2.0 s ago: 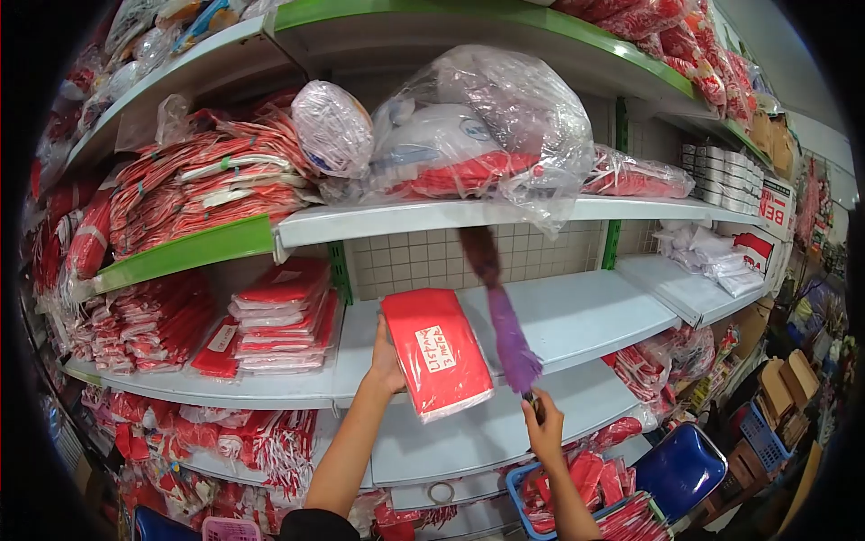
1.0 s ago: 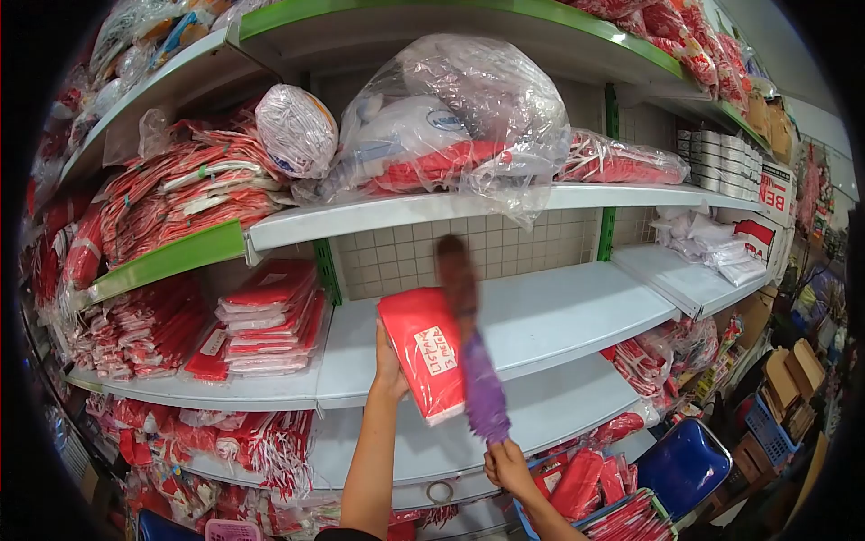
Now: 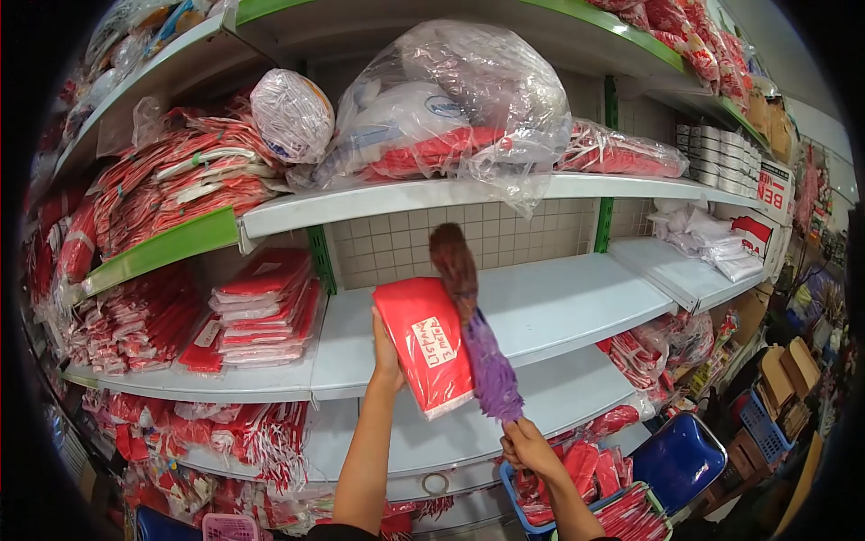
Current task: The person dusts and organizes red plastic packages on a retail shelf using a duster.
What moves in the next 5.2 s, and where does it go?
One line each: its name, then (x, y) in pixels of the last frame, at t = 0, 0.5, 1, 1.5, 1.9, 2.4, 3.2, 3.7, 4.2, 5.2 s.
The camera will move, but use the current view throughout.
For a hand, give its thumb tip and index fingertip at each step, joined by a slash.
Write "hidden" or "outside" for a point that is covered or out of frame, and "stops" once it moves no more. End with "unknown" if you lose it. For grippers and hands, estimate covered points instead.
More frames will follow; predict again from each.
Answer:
purple and brown feather duster: (482, 344) (412, 382) (493, 372) (445, 384) (459, 338) (434, 390) (559, 331) (562, 296) (437, 360) (449, 348)
red plastic package with white label: (426, 345) (429, 335) (418, 339) (427, 333) (411, 341) (438, 337) (456, 377) (503, 399) (450, 370) hidden
left hand: (370, 307)/(412, 301) (346, 328)/(368, 308) (357, 316)/(397, 304) (359, 314)/(395, 306) (363, 308)/(403, 303) (359, 317)/(393, 311) (404, 325)/(440, 329) (475, 375)/(457, 359) (399, 336)/(428, 327) unknown
right hand: (505, 423)/(507, 436) (474, 446)/(476, 452) (499, 459)/(502, 451) (491, 457)/(493, 450) (488, 420)/(491, 409) (482, 462)/(483, 458) (543, 412)/(535, 410) (519, 410)/(524, 386) (471, 458)/(470, 461) (456, 429)/(456, 446)

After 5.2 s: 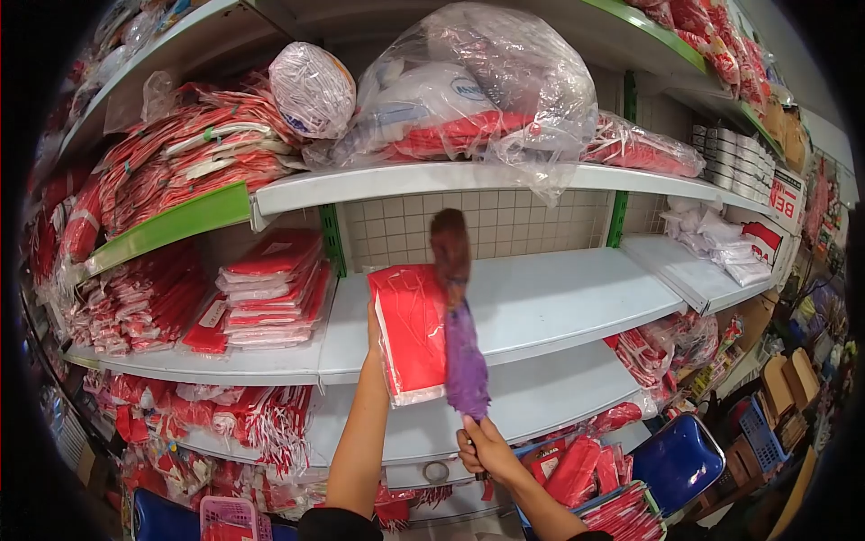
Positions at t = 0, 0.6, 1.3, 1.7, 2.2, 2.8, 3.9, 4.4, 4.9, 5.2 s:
purple and brown feather duster: (461, 335) (437, 350) (447, 339) (448, 313) (473, 299) stops
red plastic package with white label: hidden hidden hidden (410, 334) (419, 332) (421, 316) (282, 258) (288, 255) (274, 256) (270, 252)
right hand: (466, 418)/(465, 436) (463, 435)/(464, 445) (462, 419)/(466, 433) (470, 394)/(474, 407) (491, 356)/(503, 334) (418, 320)/(422, 292) (278, 237)/(287, 233) (293, 244)/(308, 225) (243, 289)/(236, 271) (247, 286)/(239, 272)

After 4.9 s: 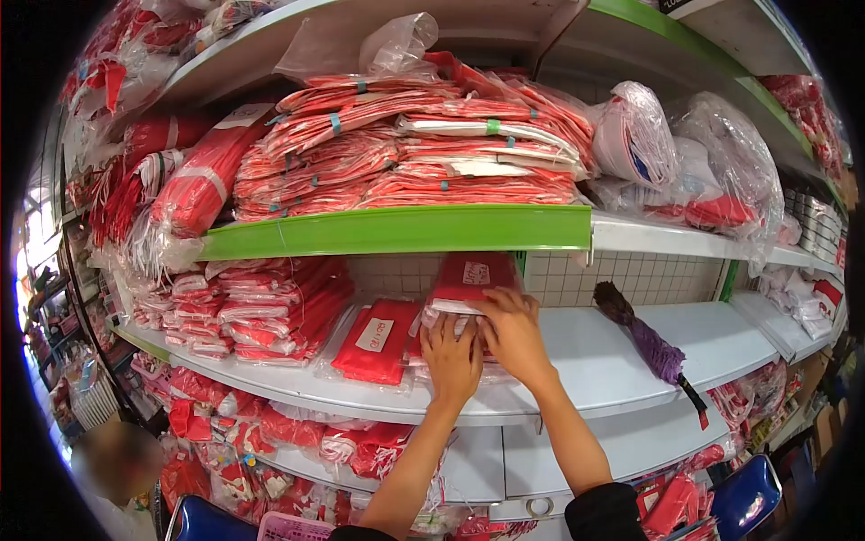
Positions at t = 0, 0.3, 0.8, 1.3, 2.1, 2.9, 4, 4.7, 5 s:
red plastic package with white label: hidden hidden hidden hidden outside outside outside outside (268, 523)
left hand: (478, 338)/(472, 318) (476, 340)/(473, 317) (472, 340)/(461, 316) (438, 438)/(422, 420) unknown
right hand: (485, 320)/(478, 298) (484, 316)/(472, 298) (485, 317)/(479, 293) (466, 511)/(464, 503) outside outside outside outside (277, 511)/(274, 510)

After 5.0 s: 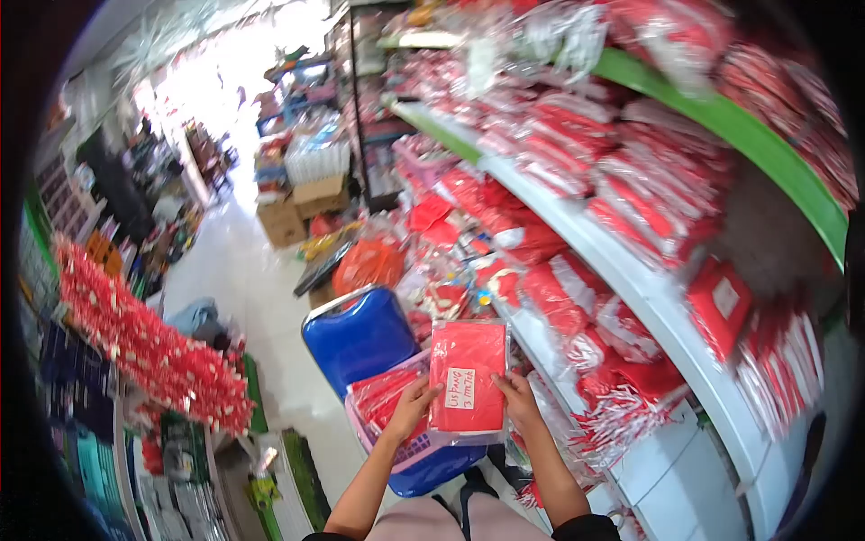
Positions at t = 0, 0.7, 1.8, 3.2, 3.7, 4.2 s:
purple and brown feather duster: hidden hidden (760, 502) (759, 528) (730, 515) (755, 529)
red plastic package with white label: (468, 379) (722, 504) hidden hidden hidden hidden
left hand: (441, 387)/(446, 378) (735, 454)/(739, 474) unknown
right hand: (493, 377)/(488, 372) (742, 521)/(744, 504) unknown

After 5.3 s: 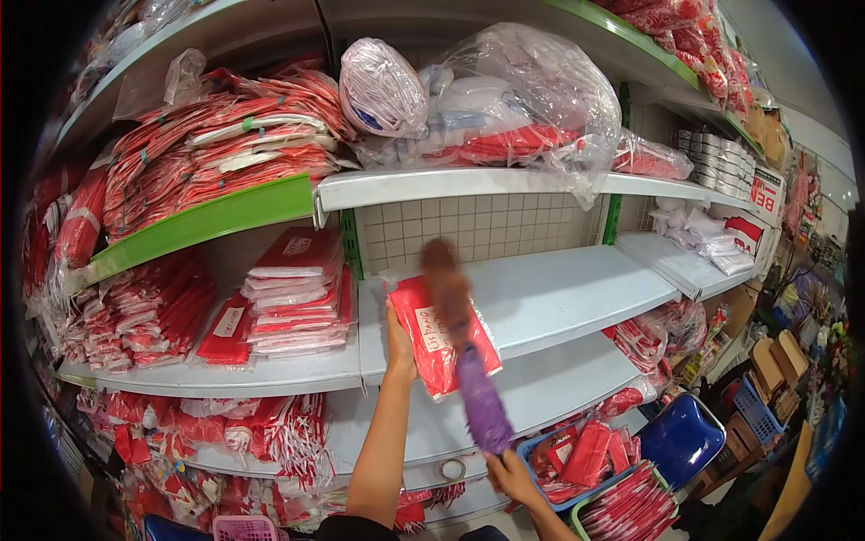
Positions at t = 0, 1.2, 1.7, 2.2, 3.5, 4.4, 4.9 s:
purple and brown feather duster: (472, 368) (519, 287) (465, 318) (435, 366) (447, 334) (449, 314) (481, 302)
red plastic package with white label: (438, 330) (488, 387) (446, 366) (432, 323) (414, 333) (417, 333) (425, 334)
left hand: (390, 300)/(428, 301) (439, 348)/(426, 340) (425, 332)/(459, 325) (374, 296)/(402, 286) (373, 300)/(403, 302) stops
right hand: (486, 456)/(492, 469) (504, 404)/(504, 393) (473, 404)/(473, 424) (478, 444)/(485, 469) (469, 409)/(471, 435) (485, 387)/(495, 376) (489, 337)/(510, 302)

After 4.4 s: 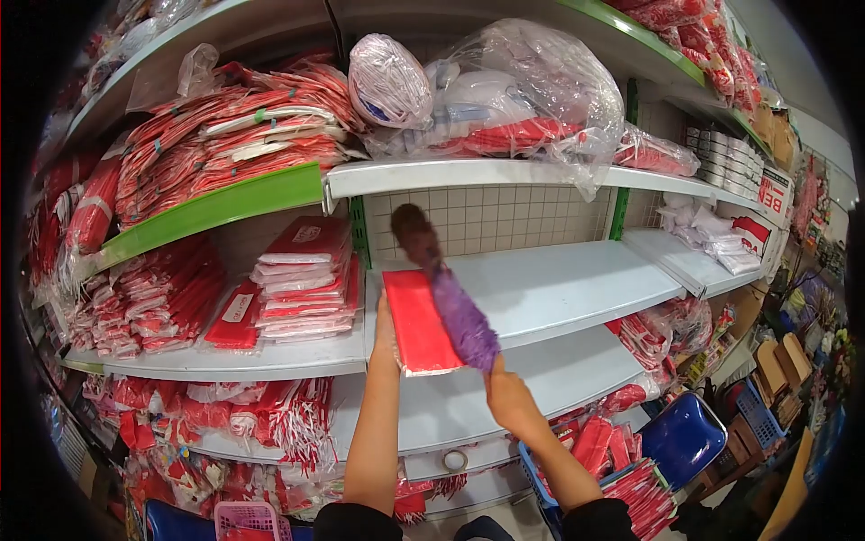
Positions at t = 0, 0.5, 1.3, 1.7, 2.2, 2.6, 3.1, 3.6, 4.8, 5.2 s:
purple and brown feather duster: (454, 303) (486, 292) (486, 292) (486, 292) (486, 292) (486, 292) (486, 292) (486, 292) hidden hidden
red plastic package with white label: (422, 321) (429, 321) (448, 313) (419, 287) (327, 243) (328, 249) (327, 251) (325, 247) (365, 229) hidden
left hand: (382, 288)/(411, 290) (385, 290)/(414, 287) (366, 305)/(382, 300) (309, 275)/(300, 248) (309, 285)/(307, 261) (310, 289)/(305, 262) (310, 290)/(305, 266) (306, 299)/(297, 270) outside outside
right hand: (487, 374)/(497, 364) (492, 324)/(513, 291) (472, 334)/(461, 317) (441, 297)/(416, 283) (331, 216)/(328, 219) (321, 233)/(333, 225) (319, 244)/(322, 235) (320, 240)/(325, 236) (365, 519)/(368, 515) (257, 531)/(256, 530)

